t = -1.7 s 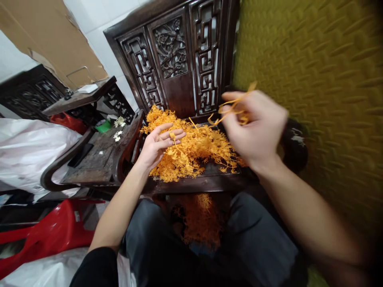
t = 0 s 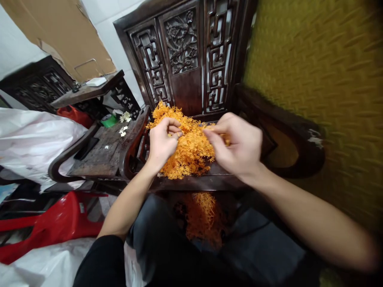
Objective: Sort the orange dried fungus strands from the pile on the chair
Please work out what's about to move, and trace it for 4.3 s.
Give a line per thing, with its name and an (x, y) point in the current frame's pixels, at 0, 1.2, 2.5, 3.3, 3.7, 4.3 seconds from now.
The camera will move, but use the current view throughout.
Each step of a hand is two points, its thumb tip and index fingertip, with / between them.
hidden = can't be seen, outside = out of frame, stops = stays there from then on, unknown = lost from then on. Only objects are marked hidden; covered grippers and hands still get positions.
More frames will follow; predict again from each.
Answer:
orange branching strand: (191, 139) (196, 139) (200, 143) (196, 136) (207, 138) (210, 126)
handful of small orange bits: (226, 140) hidden hidden (251, 130) (244, 132) hidden
left hand: (183, 135)/(179, 129) (197, 140)/(198, 138) (199, 144)/(196, 144) (177, 124)/(175, 129) (202, 138)/(199, 134) (200, 133)/(204, 127)
right hand: (211, 130)/(216, 137) (204, 130)/(204, 128) (199, 133)/(200, 136) (225, 120)/(224, 119) (219, 123)/(213, 132) (195, 140)/(196, 135)

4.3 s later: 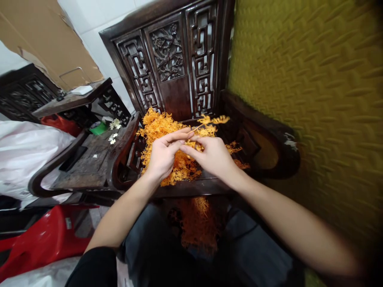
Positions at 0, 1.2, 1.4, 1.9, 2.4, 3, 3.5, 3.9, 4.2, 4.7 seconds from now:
orange branching strand: (194, 133) (182, 144) (181, 147) (177, 148) (182, 148) (177, 149) (166, 147) (182, 150) (186, 153) (166, 147)
handful of small orange bits: hidden hidden hidden hidden hidden hidden (208, 150) (207, 149) (206, 148) (197, 147)
left hand: (185, 140)/(188, 135) (173, 149)/(173, 137) (175, 152)/(175, 138) (156, 142)/(163, 140) (178, 143)/(177, 147) (173, 139)/(171, 143) (152, 135)/(154, 137) (178, 148)/(179, 150) (180, 145)/(179, 148) (150, 123)/(152, 128)
right hand: (181, 147)/(183, 142) (192, 137)/(199, 150) (188, 142)/(196, 153) (191, 144)/(195, 152) unknown

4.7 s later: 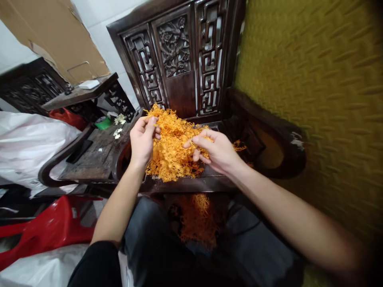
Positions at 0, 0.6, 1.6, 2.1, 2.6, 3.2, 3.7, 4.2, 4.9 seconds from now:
orange branching strand: (171, 142) (171, 140) (173, 145) (182, 140) (196, 134) (175, 141) (181, 141) (182, 150) (177, 153)
handful of small orange bits: (202, 142) (194, 141) (223, 130) (231, 126) (239, 122) (227, 129) (215, 135) (205, 144) (196, 157)
left hand: (156, 117)/(157, 122) (152, 114)/(172, 118) (172, 143)/(168, 135) (178, 142)/(180, 137) (169, 138)/(164, 145) (147, 130)/(143, 140) (169, 140)/(164, 148) (174, 147)/(166, 153) (171, 143)/(165, 149)
right hand: (193, 136)/(199, 140) (179, 140)/(179, 143) (217, 118)/(212, 109) (193, 127)/(192, 130) (243, 97)/(241, 112) (209, 126)/(204, 120) (198, 130)/(194, 133) (192, 151)/(179, 137) (180, 164)/(182, 155)

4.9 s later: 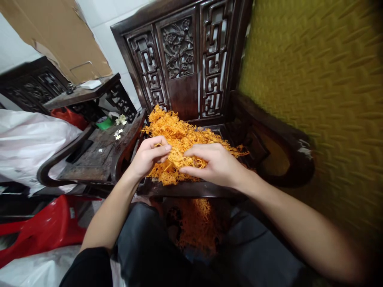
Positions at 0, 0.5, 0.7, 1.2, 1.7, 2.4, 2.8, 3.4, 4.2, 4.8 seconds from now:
orange branching strand: (178, 158) (166, 147) (164, 141) (184, 143) (182, 153) (179, 144) (183, 147) (167, 131) (189, 165) (196, 178)
handful of small orange bits: (197, 163) (199, 167) (211, 156) (203, 156) (196, 156) (211, 156) (211, 155) (211, 155) hidden hidden
left hand: (172, 148)/(165, 154) (154, 131)/(148, 139) (143, 124)/(138, 134) (173, 136)/(169, 144) (183, 144)/(177, 152) (163, 130)/(163, 139) (176, 136)/(172, 144) (135, 121)/(138, 132) (162, 131)/(160, 142) (192, 173)/(188, 173)
right hand: (181, 170)/(182, 160) (191, 169)/(203, 179) (199, 159)/(202, 168) (197, 136)/(186, 136) (181, 157)/(186, 161) (200, 151)/(190, 145) (187, 149)/(188, 155) (198, 151)/(189, 143) (186, 160)/(197, 169) (189, 171)/(202, 176)

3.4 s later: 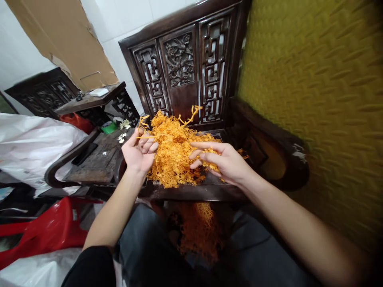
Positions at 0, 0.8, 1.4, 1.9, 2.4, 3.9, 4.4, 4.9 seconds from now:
orange branching strand: (169, 136) (189, 167) (196, 179) (182, 157) (186, 157) (193, 156) (186, 166) (182, 151)
handful of small orange bits: (209, 158) hidden hidden hidden (195, 163) (205, 150) (214, 149) (223, 147)
left hand: (140, 126)/(142, 136) (164, 135)/(162, 146) (191, 175)/(188, 174) (178, 149)/(176, 146) (187, 154)/(176, 152) (191, 152)/(188, 156) (189, 155)/(179, 163) (164, 144)/(163, 150)
right hand: (197, 153)/(189, 146) (186, 162)/(197, 170) (189, 173)/(201, 178) (200, 146)/(192, 164) (183, 160)/(183, 166) (189, 151)/(195, 154) (198, 148)/(198, 154) (210, 143)/(205, 146)

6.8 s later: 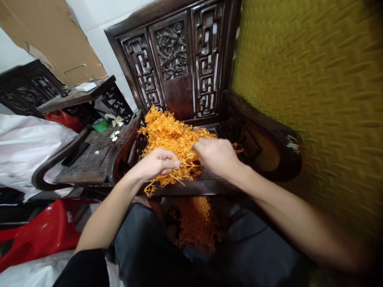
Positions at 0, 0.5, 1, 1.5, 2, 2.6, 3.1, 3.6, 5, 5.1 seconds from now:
orange branching strand: (175, 169) (176, 169) (149, 158) (227, 268) hidden hidden hidden hidden hidden hidden
handful of small orange bits: hidden hidden (222, 136) (224, 156) (205, 167) hidden hidden hidden hidden hidden
orange leafy strand: hidden hidden hidden hidden hidden hidden hidden (226, 158) (217, 99) (216, 91)
left hand: (181, 164)/(174, 171) (182, 164)/(175, 170) (125, 123)/(128, 137) (213, 250)/(204, 221) (222, 160)/(214, 143) (154, 182)/(152, 185) unknown
right hand: (204, 148)/(201, 149) (190, 161)/(185, 154) (213, 136)/(211, 135) (220, 140)/(220, 143) (231, 138)/(182, 150) (175, 175)/(152, 161) unknown

